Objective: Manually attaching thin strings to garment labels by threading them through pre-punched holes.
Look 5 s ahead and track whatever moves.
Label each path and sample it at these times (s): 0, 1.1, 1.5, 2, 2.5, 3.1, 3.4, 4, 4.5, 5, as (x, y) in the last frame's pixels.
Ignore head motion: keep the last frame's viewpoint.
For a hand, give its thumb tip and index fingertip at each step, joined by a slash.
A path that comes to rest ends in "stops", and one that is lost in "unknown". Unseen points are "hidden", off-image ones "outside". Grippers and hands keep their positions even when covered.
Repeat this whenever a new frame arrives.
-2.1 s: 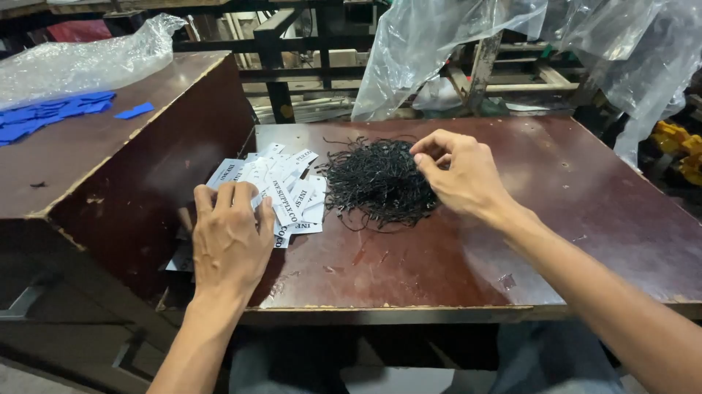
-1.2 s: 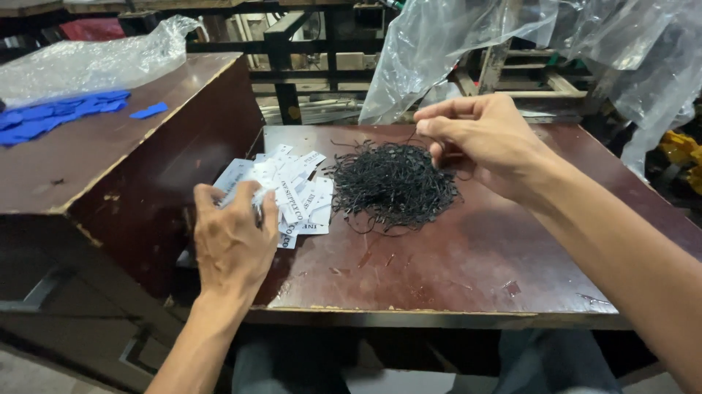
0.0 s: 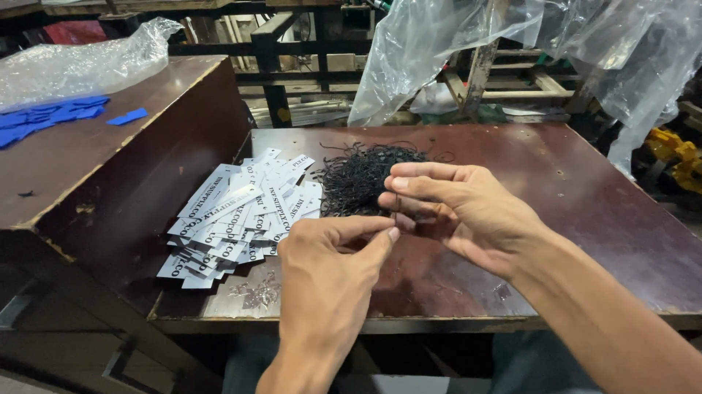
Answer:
white printed garment label: hidden hidden hidden (220, 187) (346, 253) (368, 265) (374, 268) (370, 283) (379, 275) (363, 252)
thin black string: (395, 214) (429, 165) (409, 232) (406, 234) (371, 237) (378, 237) (387, 233) (386, 243) (370, 237) (338, 224)
left hand: (390, 230)/(405, 220) (304, 225)/(298, 215) (239, 202)/(237, 188) (230, 172)/(238, 170) (345, 237)/(348, 216) (376, 232)/(387, 232) (383, 231)/(387, 222) (383, 239)/(388, 251) (362, 237)/(376, 238) (336, 231)/(346, 225)
right hand: (397, 186)/(391, 173) (442, 141)/(447, 133) (414, 225)/(415, 210) (414, 236)/(416, 224) (381, 240)/(381, 214) (380, 229)/(386, 214) (388, 225)/(389, 213) (389, 239)/(383, 218) (383, 241)/(381, 243) (379, 272)/(381, 262)

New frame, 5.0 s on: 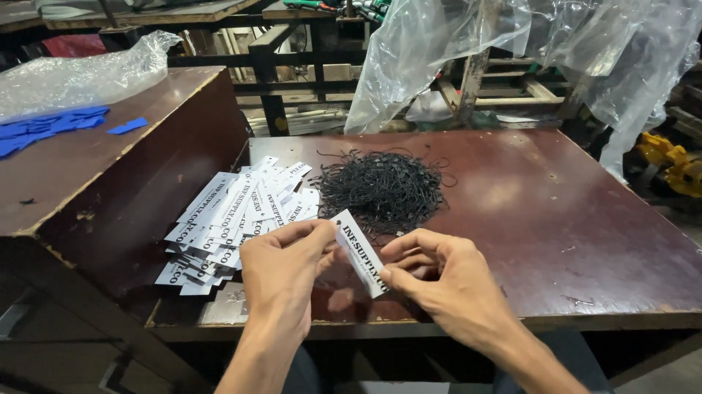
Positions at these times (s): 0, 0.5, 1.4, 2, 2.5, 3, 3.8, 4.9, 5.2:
white printed garment label: (361, 254) (399, 236) (461, 194) (571, 181) stops
white printed garment label: hidden hidden hidden hidden hidden hidden hidden (240, 161) (273, 178)
thin black string: (337, 223) (338, 232) (402, 184) (504, 187) (528, 184) stops
left hand: (335, 235)/(344, 228) (296, 236)/(293, 232) (271, 260)/(268, 254) (267, 266)/(269, 266) (264, 262)/(271, 268) (263, 268)/(274, 272) (247, 198)/(231, 197) (233, 176)/(234, 169) (282, 191)/(276, 177)
right hand: (378, 275)/(379, 265) (426, 240)/(419, 240) (490, 210)/(485, 198) (592, 187)/(593, 181) (488, 191)/(491, 190) (335, 241)/(333, 234) (449, 188)/(446, 176) (439, 195)/(438, 191) (436, 199)/(436, 187)

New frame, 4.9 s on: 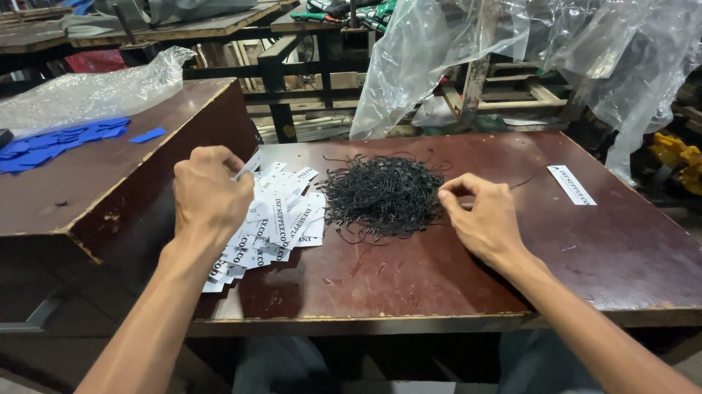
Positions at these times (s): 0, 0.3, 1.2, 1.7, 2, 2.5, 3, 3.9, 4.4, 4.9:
white printed garment label: (248, 166) (279, 182) (291, 213) (352, 239) (330, 222) (300, 236) (321, 236) (338, 261) (354, 254) (368, 260)
thin black string: (441, 192) (434, 196) (421, 200) (388, 226) (389, 210) (378, 204) (363, 212) (390, 204) (377, 228) (393, 231)
left hand: (242, 180)/(243, 174) (287, 193)/(282, 180) (306, 191)/(304, 190) (393, 224)/(390, 217) (378, 195)/(373, 194) (338, 200)/(338, 203) (362, 203)/(359, 204) (367, 217)/(346, 218) (372, 225)/(372, 228) (383, 231)/(375, 219)
right hand: (439, 196)/(438, 192) (434, 200)/(434, 188) (423, 205)/(426, 194) (385, 238)/(390, 238) (402, 214)/(395, 211) (401, 201)/(401, 187) (359, 225)/(343, 207) (409, 178)/(417, 171) (383, 233)/(383, 231) (391, 238)/(395, 218)

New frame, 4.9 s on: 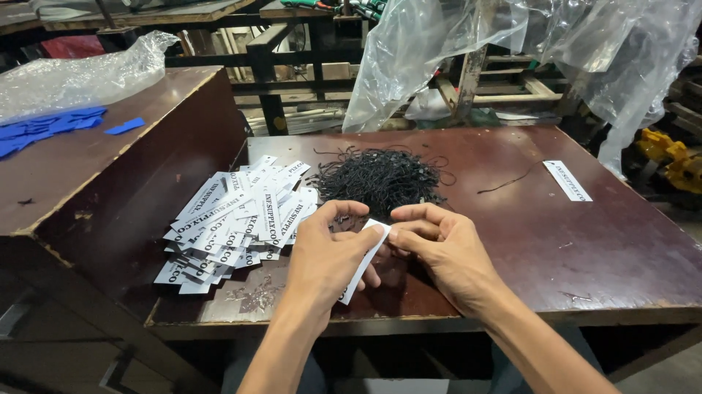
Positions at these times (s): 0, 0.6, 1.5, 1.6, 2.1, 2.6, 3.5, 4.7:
white printed garment label: (363, 260) (359, 272) (355, 284) (356, 285) (374, 289) (382, 297) (346, 279) (269, 240)
thin black string: (389, 229) (386, 232) (375, 242) (375, 241) (370, 241) (369, 247) (362, 235) (330, 231)
left hand: (380, 230)/(371, 217) (379, 241)/(381, 229) (375, 248)/(376, 241) (374, 249)/(376, 244) (368, 246)/(378, 249) (365, 239)/(374, 247) (349, 253)/(343, 232) (257, 224)/(249, 216)
right hand: (387, 236)/(392, 215) (387, 242)/(391, 219) (385, 251)/(379, 228) (384, 252)/(379, 230) (380, 251)/(378, 234) (370, 251)/(370, 238) (388, 232)/(390, 228) (389, 229)/(393, 229)

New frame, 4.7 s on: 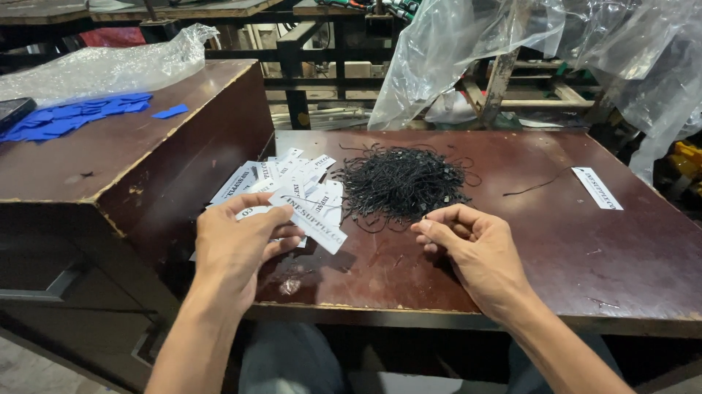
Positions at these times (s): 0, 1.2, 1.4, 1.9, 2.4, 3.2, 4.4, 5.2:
white printed garment label: (308, 222) (606, 174) (607, 182) stops
thin black string: (367, 217) (611, 157) (612, 166) (615, 171) stops
thin black string: hidden hidden hidden hidden hidden hidden (412, 217) (332, 185)
left hand: (291, 209)/(282, 202) (353, 224)/(355, 243) (353, 226)/(357, 244) (350, 230)/(358, 250) (344, 228)/(351, 230) (252, 205)/(248, 180) (406, 223)/(419, 210) (302, 160)/(307, 160)
right hand: (416, 223)/(420, 223) (625, 179)/(632, 179) (636, 203)/(637, 189) (621, 189)/(618, 190) (459, 217)/(461, 202) (457, 216)/(463, 205) (407, 209)/(396, 218) (416, 212)/(407, 189)

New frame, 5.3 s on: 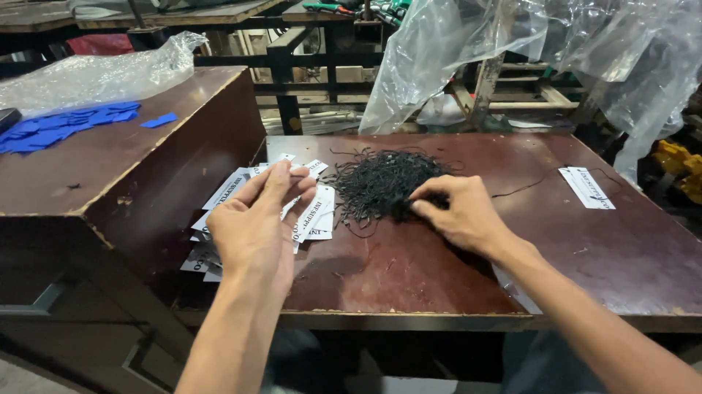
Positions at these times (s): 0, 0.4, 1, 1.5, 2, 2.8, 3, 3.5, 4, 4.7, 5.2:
thin black string: (313, 188) (277, 155) (275, 147) (319, 212) (367, 239) (343, 258) (350, 256) (351, 249) (313, 199) (360, 236) (375, 241)
left hand: (288, 164)/(293, 166) (261, 146)/(262, 147) (261, 127)/(267, 122) (313, 185)/(310, 180) (364, 250)/(364, 231) (334, 269)/(330, 256) (358, 277)/(346, 258) (326, 250)/(340, 259) (297, 181)/(317, 194) (350, 245)/(355, 221) (359, 244)/(366, 237)
right hand: (414, 206)/(409, 198) (462, 200)/(446, 183) (433, 183)/(426, 183) (398, 176)/(396, 182) (413, 168)/(407, 161) (393, 218)/(388, 217) (395, 218)/(388, 211) (368, 243)/(368, 244) (385, 239)/(390, 238) (367, 232)/(363, 232) (388, 232)/(386, 224)

